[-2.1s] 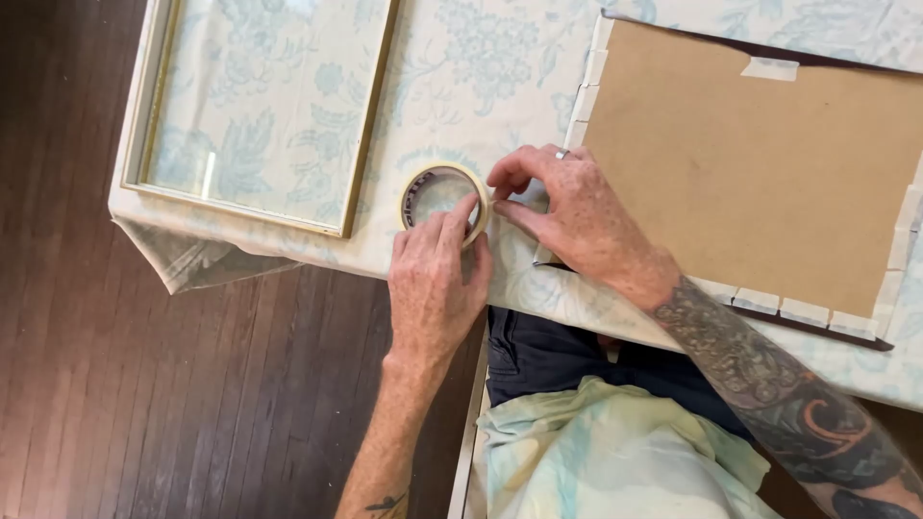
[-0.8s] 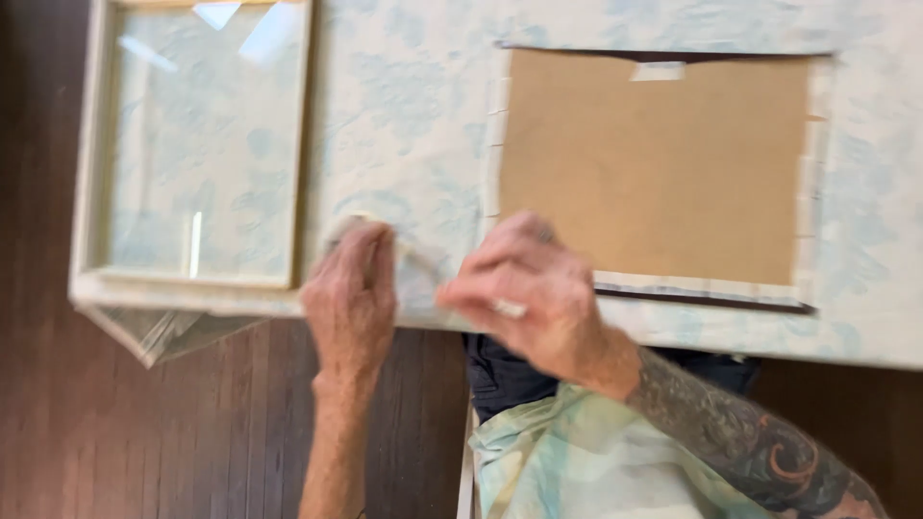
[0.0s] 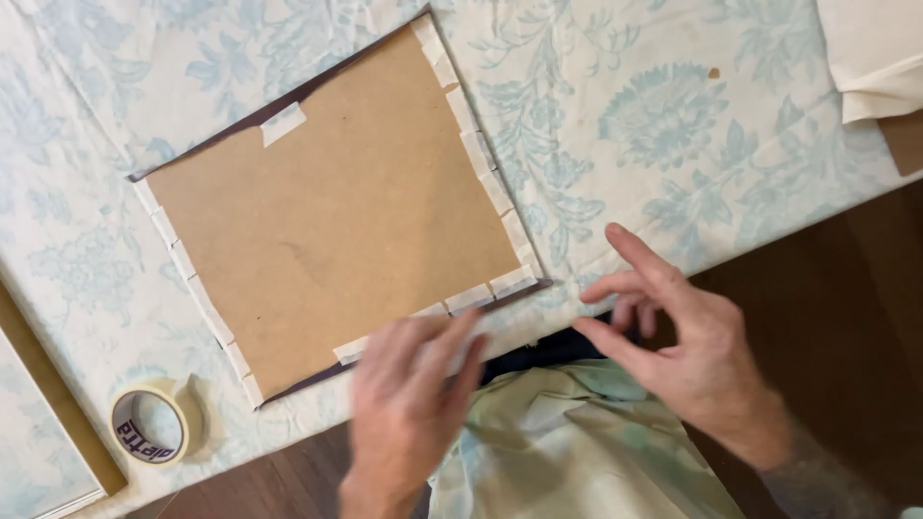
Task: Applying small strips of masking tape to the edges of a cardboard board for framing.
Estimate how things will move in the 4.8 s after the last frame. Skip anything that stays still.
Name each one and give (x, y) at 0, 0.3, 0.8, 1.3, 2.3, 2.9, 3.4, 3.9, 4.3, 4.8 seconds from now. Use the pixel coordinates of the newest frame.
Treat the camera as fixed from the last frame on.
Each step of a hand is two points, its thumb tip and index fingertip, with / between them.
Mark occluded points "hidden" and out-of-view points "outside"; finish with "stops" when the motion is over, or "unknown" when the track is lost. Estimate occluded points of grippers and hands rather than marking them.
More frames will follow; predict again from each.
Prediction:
small strip of masking tape: (614, 232) (615, 215) (615, 229) (604, 215) (594, 212) (599, 239) (622, 233) (615, 212) (604, 199) (589, 210)
left hand: (484, 339)/(474, 313) (545, 286)/(547, 256) (540, 275)/(549, 274) (546, 274)/(549, 257) (535, 273)/(545, 263) (545, 271)/(546, 272) (546, 289)/(558, 276) (551, 271)/(547, 280) (556, 276)/(537, 283) (542, 272)/(534, 279)
right hand: (581, 331)/(618, 237) (571, 295)/(617, 210) (572, 289)/(613, 221) (566, 278)/(601, 213) (568, 278)/(588, 214) (566, 288)/(600, 242) (594, 301)/(617, 234) (569, 293)/(612, 212) (559, 286)/(599, 204) (563, 288)/(584, 215)

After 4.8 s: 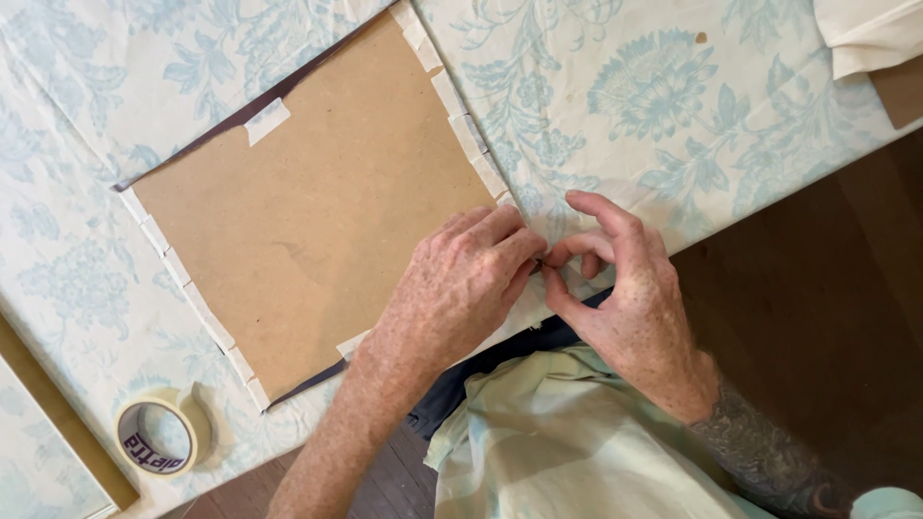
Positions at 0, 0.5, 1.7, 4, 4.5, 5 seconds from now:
small strip of masking tape: (573, 196) (577, 221) (619, 218) (573, 261) (549, 273) (549, 267)
left hand: (532, 261)/(524, 268) (534, 264)/(537, 260) (527, 260)/(545, 269) unknown
right hand: (553, 275)/(568, 201) (555, 271)/(576, 227) (596, 274)/(620, 219) (578, 258)/(583, 241) (552, 272)/(556, 259) (555, 261)/(562, 254)

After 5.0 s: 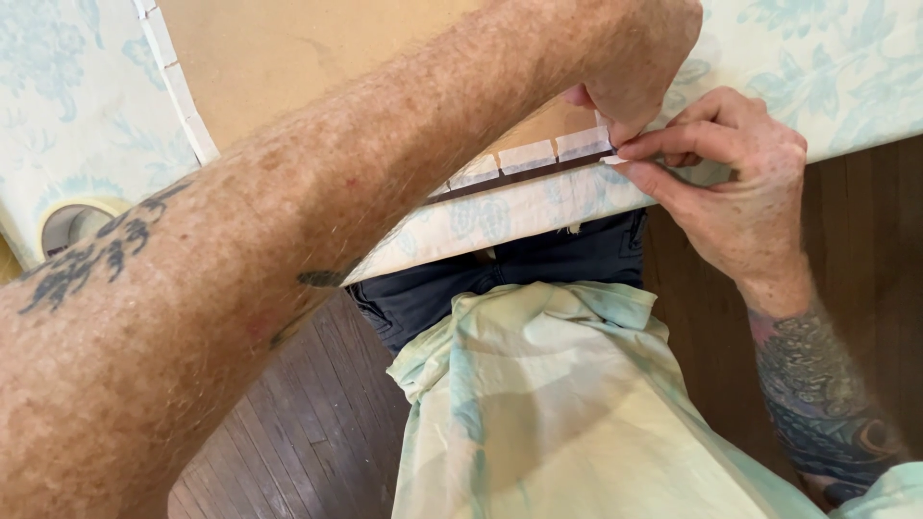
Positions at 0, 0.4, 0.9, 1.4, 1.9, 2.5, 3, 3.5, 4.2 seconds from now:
small strip of masking tape: (613, 160) (613, 161) (619, 156) hidden hidden (648, 139) hidden hidden hidden
left hand: (606, 129)/(590, 111) (608, 131)/(589, 116) (610, 134)/(600, 138) (654, 165)/(609, 151) (609, 131)/(616, 155) (625, 127)/(615, 128) (606, 135)/(599, 135) (603, 132)/(592, 136) (594, 136)/(595, 136)
right hand: (619, 157)/(636, 145) (623, 154)/(634, 148) (615, 158)/(674, 129) (624, 144)/(670, 101) (623, 146)/(689, 124) (633, 151)/(653, 138) (588, 57)/(592, 39) (573, 56)/(584, 44) (571, 64)/(585, 41)

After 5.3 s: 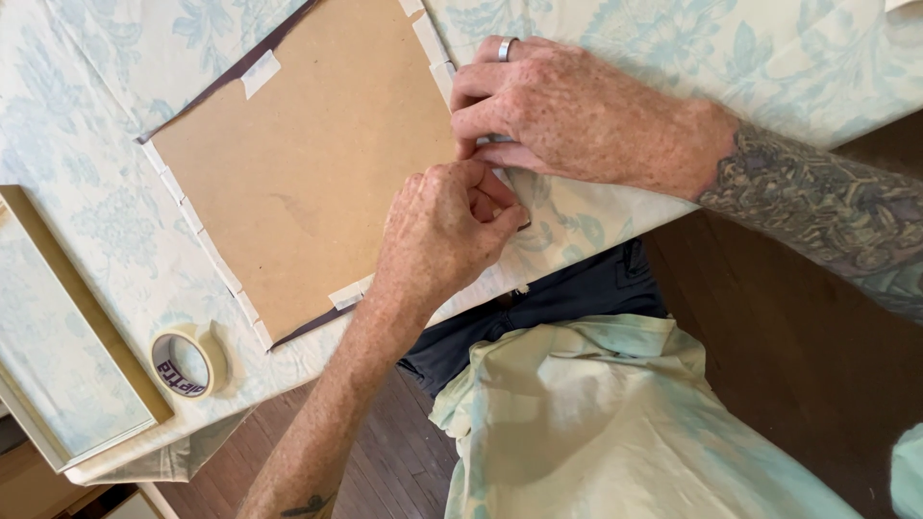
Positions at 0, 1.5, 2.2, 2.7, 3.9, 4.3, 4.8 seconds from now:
cardboard backing board with dark front: (335, 157) (335, 157) (335, 157) (335, 157) (335, 157) (335, 157) (291, 191)
small strip of masking tape: hidden hidden hidden (521, 226) (521, 226) (521, 226) (482, 223)
left hand: (507, 217)/(499, 223) (549, 278)/(527, 215) (543, 271)/(525, 203) (408, 287)/(330, 243) (348, 344)/(319, 312) (300, 340)/(239, 316) (119, 419)/(95, 357)
right hand: (476, 162)/(480, 149) (469, 165)/(483, 150) (482, 168)/(486, 149) (493, 169)/(475, 147) (600, 233)/(530, 220) (551, 275)/(536, 188) (544, 282)/(524, 190)

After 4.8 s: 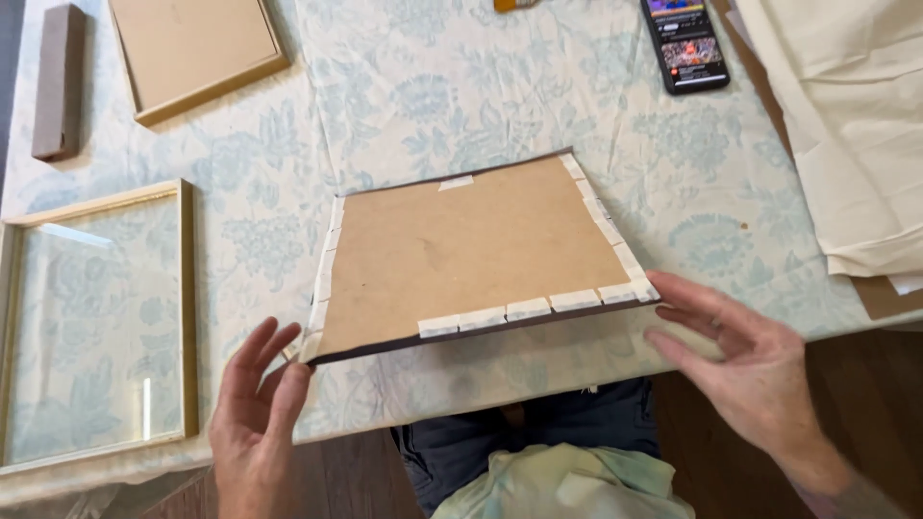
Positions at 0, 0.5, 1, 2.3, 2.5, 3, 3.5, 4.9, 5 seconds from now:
masking tape roll: (280, 378) (280, 378) (280, 378) (280, 378) (280, 378) (280, 378) (259, 375) (303, 382) (284, 361)
cardboard backing board with dark front: (473, 252) (430, 81) (443, 124) (529, 248) (527, 249) (512, 249) stops
small strip of masking tape: (648, 294) hidden hidden (703, 288) (680, 300) hidden hidden (666, 295) (666, 295)
small strip of masking tape: hidden hidden hidden hidden hidden hidden (286, 361) (340, 444) (369, 486)
left hand: (295, 370)/(272, 319) (310, 150)/(274, 100) (297, 164)/(305, 136) (388, 291)/(408, 263) (395, 288)/(413, 266) (288, 407)/(255, 358) (295, 401)/(284, 367) (327, 364)/(329, 360) (332, 355)/(329, 346)
right hand: (655, 352)/(662, 287) (595, 47)/(590, 15) (592, 82)/(575, 53) (676, 228)/(654, 210) (666, 234)/(642, 222) (492, 332)/(470, 298) (288, 369)/(263, 349) (357, 437)/(338, 441) (394, 476)/(373, 489)

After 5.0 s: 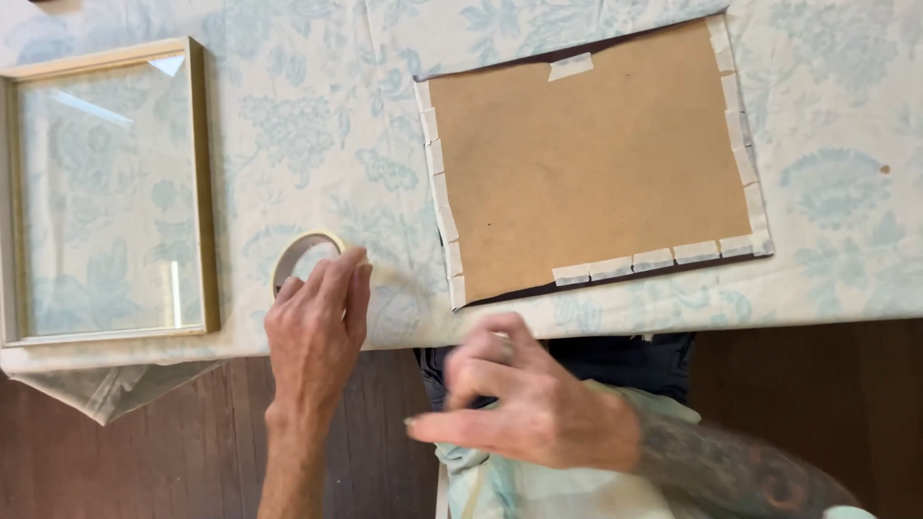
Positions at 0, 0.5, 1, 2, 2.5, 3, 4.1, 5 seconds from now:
small strip of masking tape: (411, 424) (585, 302) (542, 289) (526, 287) stops
left hand: (367, 269)/(364, 259) (389, 271)/(352, 230) (532, 296)/(529, 277) (512, 284)/(515, 258) (509, 283)/(512, 257) (508, 284)/(511, 259) (518, 292)/(516, 260) (517, 303)/(517, 287)
right hand: (440, 417)/(415, 427) (589, 308)/(592, 297) (552, 298)/(551, 284) (537, 287)/(537, 267) (538, 285)/(534, 267) (541, 287)/(533, 267) (537, 292)/(536, 271) (567, 276)/(538, 279)

